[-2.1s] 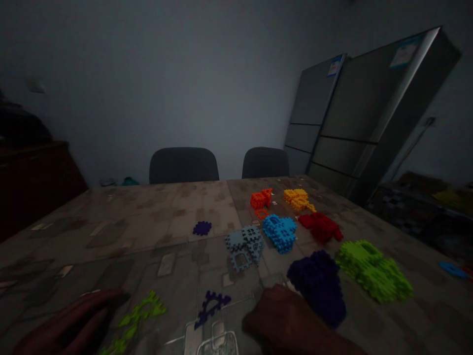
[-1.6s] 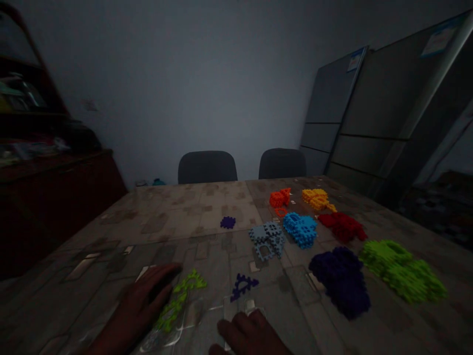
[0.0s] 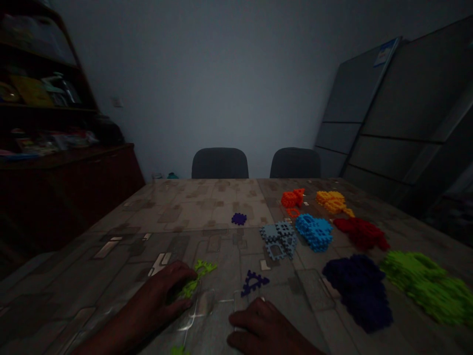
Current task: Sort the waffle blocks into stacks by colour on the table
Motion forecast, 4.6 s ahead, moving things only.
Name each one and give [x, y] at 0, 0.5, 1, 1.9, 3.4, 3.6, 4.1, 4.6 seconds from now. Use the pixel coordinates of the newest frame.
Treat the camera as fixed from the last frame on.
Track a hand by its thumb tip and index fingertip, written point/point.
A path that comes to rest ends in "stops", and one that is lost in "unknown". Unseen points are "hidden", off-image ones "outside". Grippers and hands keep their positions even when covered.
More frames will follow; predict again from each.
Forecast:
purple solid square waffle block: [239, 219] [239, 219] [239, 219] [239, 219] [238, 222] [243, 225] [332, 281] [388, 313]
purple triangular waffle block: [253, 282] [253, 282] [253, 282] [253, 282] [265, 332] [263, 334] hidden hidden
left hand: [191, 298]/[196, 281] [181, 274]/[191, 266] [182, 285]/[190, 261] [179, 270]/[187, 274] [240, 228]/[243, 217] [248, 230]/[247, 216] [342, 303]/[339, 260] outside/[379, 298]
right hand: [231, 352]/[228, 340] outside/[233, 341] outside/[232, 341] [267, 301]/[255, 304] [264, 329]/[269, 320] [263, 340]/[268, 323] [404, 252]/[392, 245] [397, 303]/[384, 297]

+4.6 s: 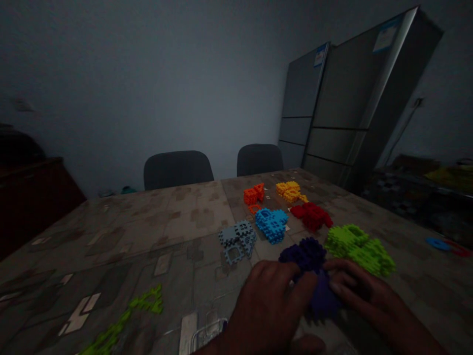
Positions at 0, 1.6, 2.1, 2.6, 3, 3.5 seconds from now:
right hand: [328, 281]/[322, 277] [319, 295]/[311, 272] [264, 352]/[251, 328] [247, 354]/[226, 319] [246, 349]/[233, 329] [246, 344]/[231, 322]

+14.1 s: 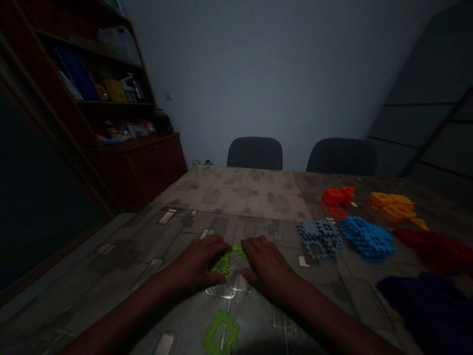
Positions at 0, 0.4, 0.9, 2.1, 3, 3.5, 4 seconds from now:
green triangular waffle block: [239, 250] [266, 269] [280, 288] [293, 302] [329, 312] [412, 321] [431, 354]
green open-frame waffle block: [222, 263] [229, 264] [231, 266] [233, 260] [237, 255] [245, 265] [254, 276]
left hand: [223, 280]/[231, 254] [229, 259]/[236, 260] [225, 259]/[234, 249] [230, 273]/[239, 253] [230, 269]/[234, 247] unknown
right hand: [247, 271]/[240, 247] [270, 274]/[258, 263] [302, 303]/[275, 268] [310, 306]/[294, 298] [351, 326]/[323, 295] [441, 340]/[402, 295] outside/[422, 320]

